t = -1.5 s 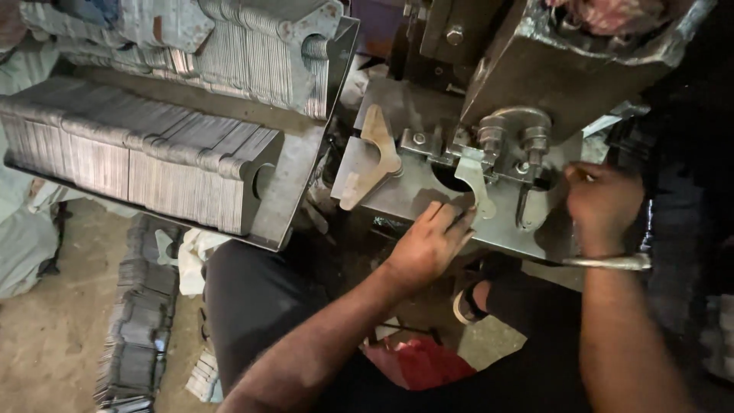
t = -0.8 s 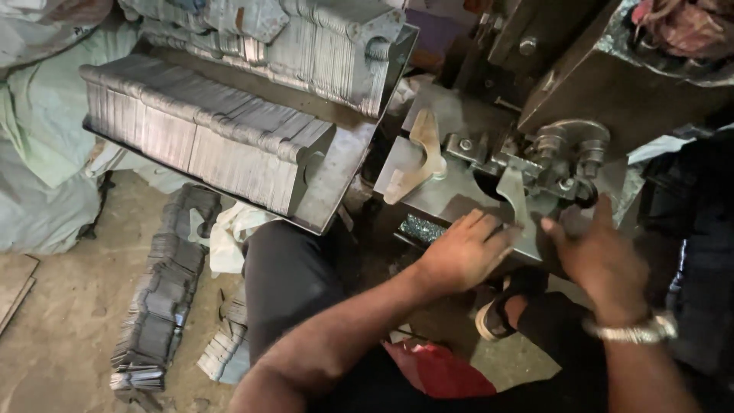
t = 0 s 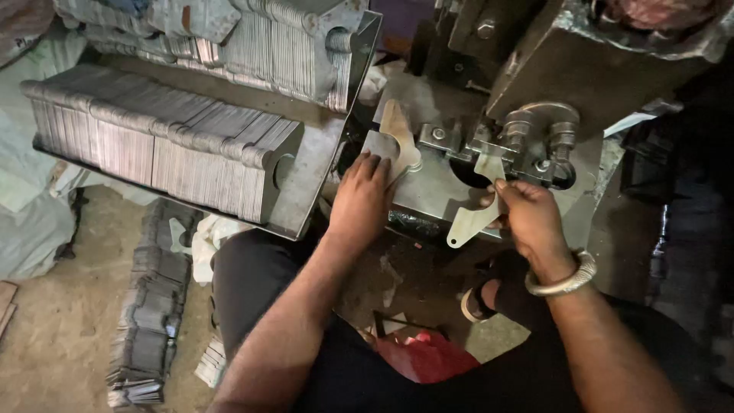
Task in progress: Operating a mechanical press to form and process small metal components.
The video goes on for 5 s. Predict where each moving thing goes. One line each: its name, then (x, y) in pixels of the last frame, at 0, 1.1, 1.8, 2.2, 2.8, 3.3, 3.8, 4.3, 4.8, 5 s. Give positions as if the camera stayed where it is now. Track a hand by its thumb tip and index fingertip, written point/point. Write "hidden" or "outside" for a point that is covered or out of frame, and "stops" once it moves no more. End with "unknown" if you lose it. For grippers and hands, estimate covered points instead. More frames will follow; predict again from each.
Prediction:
flat notched metal plate: (491, 204) (575, 220) (583, 199) (583, 199) (583, 199) (583, 199) (583, 199) (583, 199) hidden hidden
flat notched metal plate: (403, 143) (505, 189) (506, 194) (500, 187) (484, 214) (495, 217) (483, 210) (488, 209) (592, 200) (584, 195)
flat notched metal plate: hidden (408, 148) (408, 148) (408, 148) (408, 148) (408, 148) (408, 148) (464, 187) (503, 185) (501, 189)
left hand: (393, 188)/(385, 161) (486, 233)/(495, 207) (489, 237)/(496, 207) (484, 241)/(491, 216) (397, 186)/(391, 161) (390, 190)/(392, 162) (387, 191)/(391, 161) (437, 222)/(448, 195) (488, 237)/(497, 209) (486, 241)/(496, 209)
right hand: (499, 182)/(489, 193) (585, 211)/(585, 209) (578, 184)/(588, 175) (494, 230)/(489, 195) (491, 198)/(476, 205) (502, 203)/(485, 212) (496, 187)/(485, 195) (496, 188)/(487, 194) (600, 198)/(601, 200) (592, 176)/(601, 174)

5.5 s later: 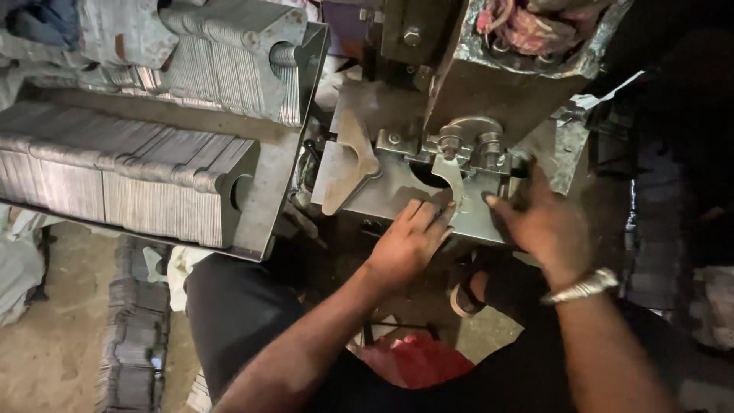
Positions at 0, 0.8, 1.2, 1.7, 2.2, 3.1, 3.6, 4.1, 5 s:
flat notched metal plate: (455, 186) (441, 213) (441, 196) (443, 201) (534, 198) (526, 182) (526, 182) (526, 182) hidden
flat notched metal plate: (360, 163) (360, 163) (360, 163) (397, 180) (459, 182) (450, 181) (443, 213) (439, 200) (543, 185)
flat notched metal plate: hidden hidden hidden (357, 154) (357, 154) (357, 154) (357, 154) (357, 154) (455, 178)
left hand: (447, 234)/(452, 201) (383, 200)/(371, 170) (351, 191)/(344, 165) (383, 212)/(386, 185) (448, 229)/(453, 207) (446, 231)/(450, 204) (359, 187)/(351, 167) (345, 189)/(346, 165) (453, 226)/(454, 200)
right hand: (494, 193)/(530, 165) (446, 212)/(440, 208) (451, 177)/(442, 188) (451, 179)/(443, 187) (547, 191)/(546, 186) (468, 216)/(456, 185) (450, 204)/(440, 212) (450, 177)/(439, 187) (562, 164)/(562, 162)

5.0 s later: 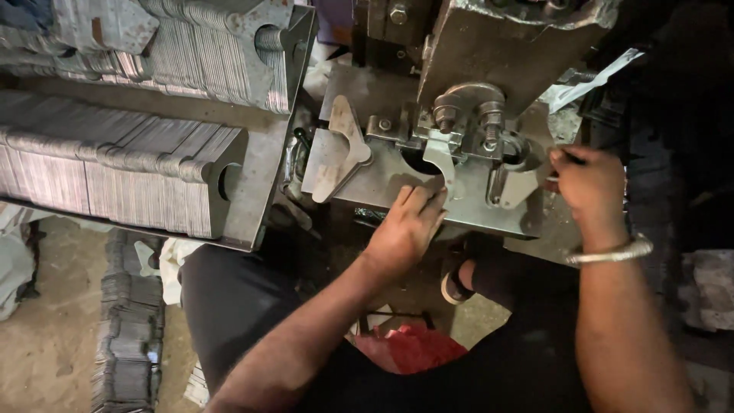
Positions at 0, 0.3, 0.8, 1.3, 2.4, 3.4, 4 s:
flat notched metal plate: (532, 174) (517, 176) (517, 168) (517, 168) hidden hidden hidden
flat notched metal plate: (444, 169) (445, 172) (438, 169) (435, 195) (509, 194) (511, 163) (511, 163)
flat notched metal plate: (351, 149) (351, 149) (351, 149) (351, 149) (441, 174) (430, 160) (427, 189)
left hand: (443, 218)/(443, 191) (440, 222)/(440, 196) (438, 220)/(438, 195) (342, 177)/(329, 155) (432, 218)/(434, 196) (431, 220)/(433, 196) (333, 186)/(323, 161)
right hand: (551, 152)/(551, 151) (529, 151)/(540, 145) (452, 213)/(442, 177) (441, 177)/(432, 185) (522, 188)/(521, 183) (440, 213)/(428, 177) (435, 167)/(428, 176)

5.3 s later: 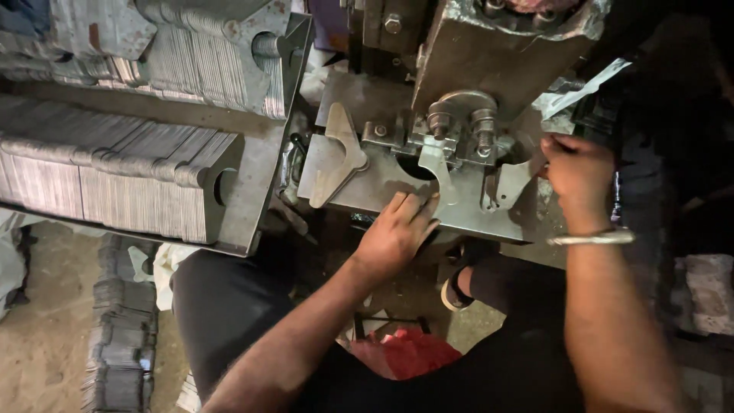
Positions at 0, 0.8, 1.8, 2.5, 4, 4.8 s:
flat notched metal plate: (442, 176) (436, 171) (418, 242) (430, 190) (511, 175) (511, 175)
flat notched metal plate: (349, 155) (349, 155) (349, 155) (349, 155) (438, 176) (418, 219)
left hand: (436, 227)/(436, 196) (434, 230)/(438, 206) (339, 184)/(334, 162) (334, 186)/(332, 162) (433, 226)/(436, 197) (424, 244)/(415, 212)
right hand: (545, 141)/(547, 140) (444, 221)/(436, 183) (423, 216)/(415, 229) (438, 170)/(430, 179) (518, 158)/(553, 142) (434, 248)/(422, 209)

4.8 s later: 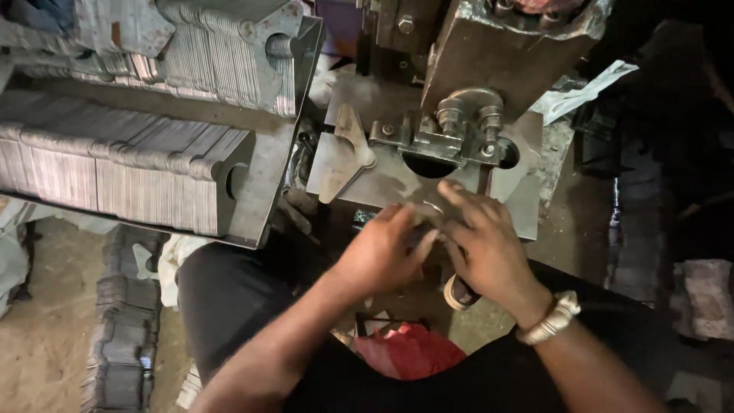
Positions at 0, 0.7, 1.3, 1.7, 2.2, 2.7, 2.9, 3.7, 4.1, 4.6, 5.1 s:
flat notched metal plate: (430, 212) (428, 188) (444, 206) (524, 178) (514, 169) (514, 169) (514, 169) (514, 169) (514, 169) hidden hidden
flat notched metal plate: (354, 153) (354, 153) (429, 178) (446, 172) (448, 177) (435, 203) (438, 203) (436, 187) (488, 202) (515, 176) (521, 167)
flat notched metal plate: hidden hidden (355, 148) (355, 148) (355, 148) (355, 148) (355, 148) (373, 154) (447, 175) (451, 165) (443, 163)
left hand: (433, 239)/(424, 208) (340, 185)/(339, 161) (415, 221)/(424, 197) (439, 221)/(443, 194) (441, 222)/(443, 192) (426, 216)/(427, 193) (365, 182)/(355, 161) (365, 187)/(370, 164) (425, 220)/(436, 199) (442, 218)/(447, 189) (439, 219)/(442, 192)
right hand: (443, 243)/(433, 204) (442, 167)/(432, 175) (461, 189)/(456, 192) (539, 154)/(541, 150) (530, 154)/(542, 142) (446, 217)/(438, 194) (443, 194)/(435, 201) (444, 169)/(435, 174) (500, 187)/(505, 188) (525, 144)/(539, 142) (448, 212)/(439, 175)

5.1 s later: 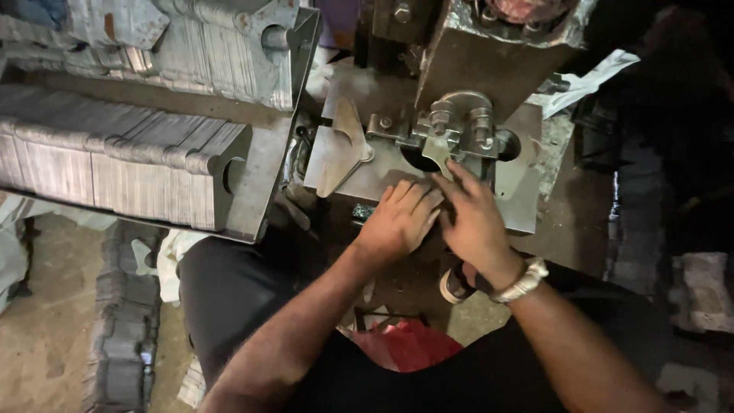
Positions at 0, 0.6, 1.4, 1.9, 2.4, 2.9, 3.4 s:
flat notched metal plate: (442, 162) (434, 184) (437, 203) (523, 170) stops
flat notched metal plate: (353, 147) (353, 147) (426, 169) (444, 174) (418, 182) (418, 228) (442, 189)
left hand: (437, 218)/(440, 191) (346, 180)/(334, 152) (406, 212)/(416, 186) (437, 219)/(443, 195) (437, 227)/(445, 197) (426, 228)/(417, 178) (353, 181)/(347, 158)
right hand: (447, 211)/(438, 174) (447, 167)/(437, 176) (455, 172)/(449, 175) (542, 141)/(546, 142) (484, 180)/(485, 164) (454, 212)/(457, 198) (454, 167)/(443, 175)

